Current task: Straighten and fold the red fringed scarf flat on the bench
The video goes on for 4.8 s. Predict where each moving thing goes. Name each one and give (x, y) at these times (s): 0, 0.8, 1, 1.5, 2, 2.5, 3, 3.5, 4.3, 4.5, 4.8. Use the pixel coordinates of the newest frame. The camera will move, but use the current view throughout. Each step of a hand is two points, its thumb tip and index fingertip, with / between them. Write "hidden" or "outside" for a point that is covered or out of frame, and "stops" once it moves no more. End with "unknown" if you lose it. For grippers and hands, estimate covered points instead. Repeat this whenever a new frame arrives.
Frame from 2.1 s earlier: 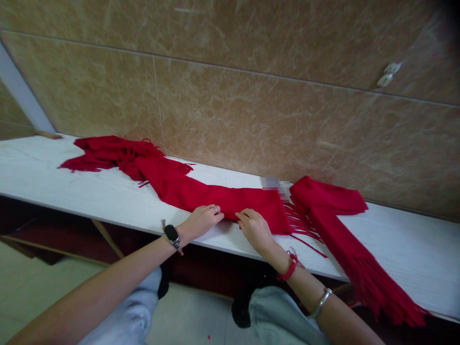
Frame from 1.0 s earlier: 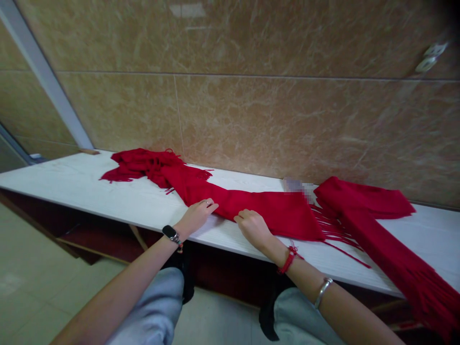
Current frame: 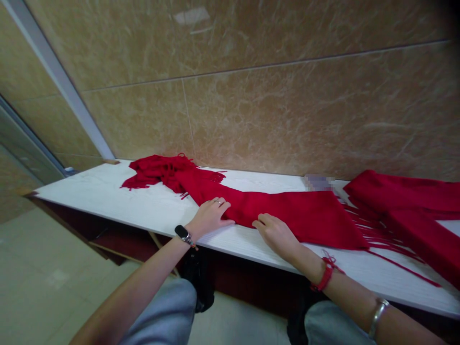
left hand: (231, 220)/(228, 207) (191, 208)/(200, 208) (187, 209)/(195, 209) (228, 225)/(235, 213) (229, 209)/(233, 204) (237, 211)/(232, 198) (237, 212)/(225, 196) stops
right hand: (259, 225)/(256, 229) (259, 226)/(255, 229) (258, 228)/(254, 230) (256, 227)/(250, 227) (253, 224)/(247, 219) (245, 210)/(248, 199) (252, 203)/(251, 199) (252, 196)/(253, 192) (250, 188)/(251, 186) (250, 190)/(253, 191) (249, 191)/(250, 189)

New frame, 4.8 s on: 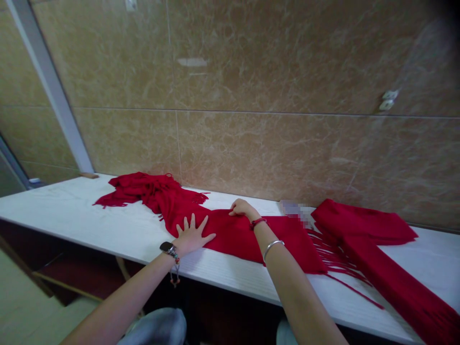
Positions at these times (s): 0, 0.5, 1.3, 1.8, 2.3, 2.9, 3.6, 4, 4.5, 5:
red fringed scarf: (224, 231) (225, 233) (224, 232) (222, 231) (221, 231) (220, 231) (219, 230) (224, 232) (229, 231) (235, 234)
right hand: (229, 214)/(231, 213) (226, 215)/(229, 217) (215, 213)/(218, 213) (215, 212)/(217, 212) (205, 209)/(208, 209) (202, 210)/(206, 209) (199, 207)/(199, 206) (229, 218)/(227, 216) (235, 219)/(232, 216) (246, 220)/(243, 216)

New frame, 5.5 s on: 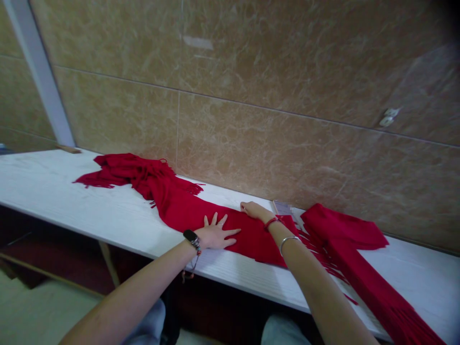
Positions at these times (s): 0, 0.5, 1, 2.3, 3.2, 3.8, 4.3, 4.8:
left hand: (237, 242)/(239, 230) (225, 222)/(221, 210) (219, 220)/(215, 208) (208, 240)/(221, 238) (223, 241)/(225, 243) (229, 251)/(232, 235) (228, 222)/(233, 215) (224, 222)/(221, 209)
right hand: (242, 211)/(241, 212) (230, 212)/(225, 205) (222, 225)/(223, 213) (246, 255)/(237, 247) (252, 249)/(249, 255) (248, 264)/(243, 245) (238, 241)/(240, 222) (239, 243)/(246, 223)

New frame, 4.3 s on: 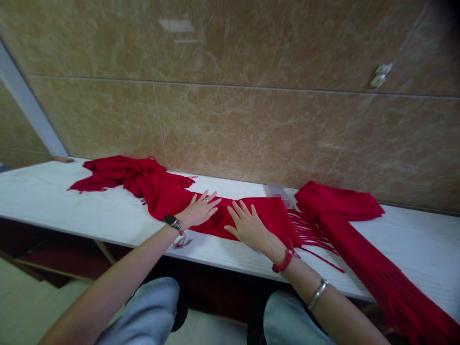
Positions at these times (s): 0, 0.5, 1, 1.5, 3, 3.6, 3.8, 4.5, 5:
red fringed scarf: (221, 217) (222, 217) (214, 215) (213, 213) (219, 209) (233, 192) (250, 207) (259, 216) (259, 221)
left hand: (217, 211)/(222, 203) (214, 211)/(211, 200) (200, 200)/(201, 193) (204, 198)/(206, 196) (208, 189)/(212, 188) (248, 167)/(249, 167) (263, 177)/(265, 178) (276, 191)/(281, 192) (282, 196)/(286, 192)
right hand: (226, 228)/(228, 209) (227, 229)/(235, 210) (217, 239)/(218, 218) (199, 233)/(192, 234) (192, 222)/(192, 224) (261, 207)/(256, 214) (292, 221)/(284, 223) (289, 234)/(280, 232) (292, 234)/(279, 223)

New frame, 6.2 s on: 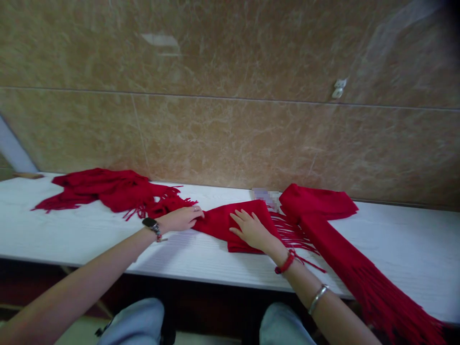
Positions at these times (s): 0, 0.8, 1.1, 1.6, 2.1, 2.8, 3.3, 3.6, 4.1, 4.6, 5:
red fringed scarf: (223, 221) (221, 225) (218, 226) (209, 223) (218, 217) (209, 229) (205, 230) (203, 231) (208, 234) (207, 229) (204, 230)
left hand: (196, 220)/(204, 221) (202, 226)/(214, 221) (179, 227)/(185, 229) (128, 197)/(138, 200) (162, 165)/(167, 168) (187, 213)/(192, 211) (185, 216)/(188, 217) (226, 210)/(223, 210) (224, 212)/(226, 203) (200, 236)/(207, 222) (187, 225)/(186, 213)
right hand: (231, 227)/(230, 214) (233, 232)/(229, 219) (234, 231)/(232, 218) (234, 232)/(232, 219) (235, 231)/(232, 220) (234, 231)/(232, 219) (235, 227)/(236, 214) (236, 228)/(230, 220) (239, 226)/(235, 218) (241, 228)/(239, 223) (241, 225)/(242, 213)

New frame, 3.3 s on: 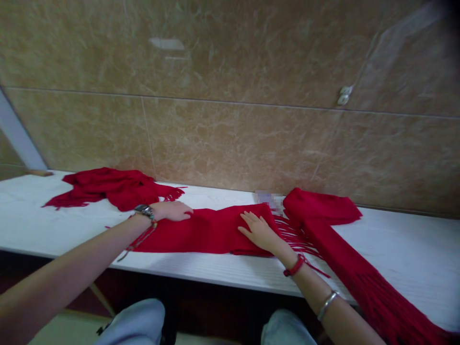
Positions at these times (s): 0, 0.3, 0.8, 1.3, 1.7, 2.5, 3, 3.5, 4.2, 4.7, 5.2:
red fringed scarf: (210, 231) (208, 232) (212, 234) (212, 230) (208, 230) (196, 227) (205, 228) (209, 224) (209, 222) (204, 224) (202, 225)
left hand: (190, 217)/(193, 217) (231, 211)/(227, 212) (228, 214)/(231, 205) (204, 237)/(211, 223) (192, 225)/(191, 213) (133, 245)/(157, 234) (187, 245)/(199, 242) (202, 242)/(208, 238) (206, 241)/(212, 239) (214, 243)/(223, 240) (212, 244)/(222, 242)
right hand: (240, 229)/(240, 216) (240, 229)/(235, 222) (243, 227)/(239, 220) (246, 229)/(243, 224) (246, 227)/(246, 215) (195, 252)/(189, 242) (231, 253)/(217, 238) (231, 242)/(227, 240) (237, 238)/(231, 235) (245, 238)/(242, 242) (260, 237)/(255, 240)

